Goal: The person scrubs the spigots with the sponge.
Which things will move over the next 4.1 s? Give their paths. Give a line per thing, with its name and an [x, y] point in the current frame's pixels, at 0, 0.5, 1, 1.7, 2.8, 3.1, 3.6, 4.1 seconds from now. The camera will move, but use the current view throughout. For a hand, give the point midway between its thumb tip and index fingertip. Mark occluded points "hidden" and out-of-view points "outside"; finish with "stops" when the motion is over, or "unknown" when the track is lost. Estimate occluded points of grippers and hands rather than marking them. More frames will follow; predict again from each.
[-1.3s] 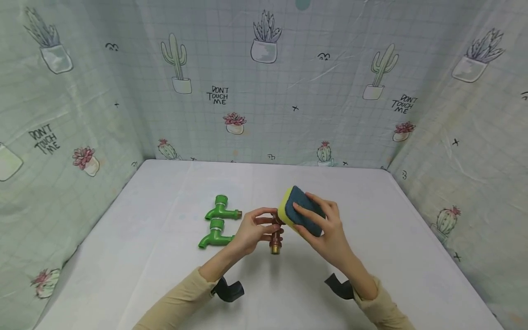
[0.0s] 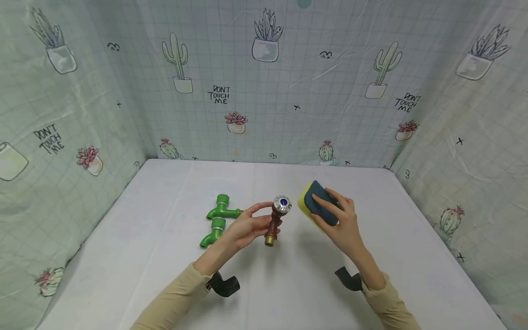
brown spigot with chrome knob: [275, 221] [268, 220] [260, 227] [263, 236] stops
blue and yellow sponge: [319, 204] [322, 207] [322, 209] [321, 212] [321, 211] [321, 210] [321, 211] [332, 213]
left hand: [270, 211] [267, 210] [266, 216] [271, 220] [269, 225] [269, 224] [267, 215] [261, 218]
right hand: [312, 209] [316, 212] [315, 214] [314, 217] [314, 216] [315, 216] [315, 216] [324, 218]

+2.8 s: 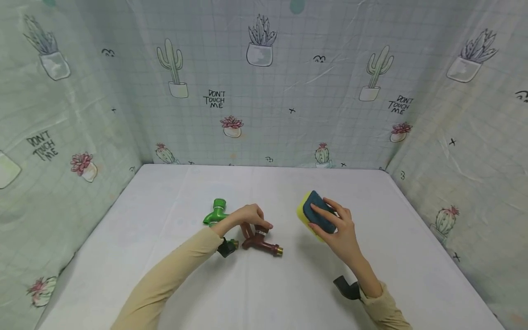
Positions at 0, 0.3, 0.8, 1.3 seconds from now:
blue and yellow sponge: [317, 214] [317, 213] [317, 214] [328, 215]
right hand: [310, 219] [311, 218] [311, 219] [321, 220]

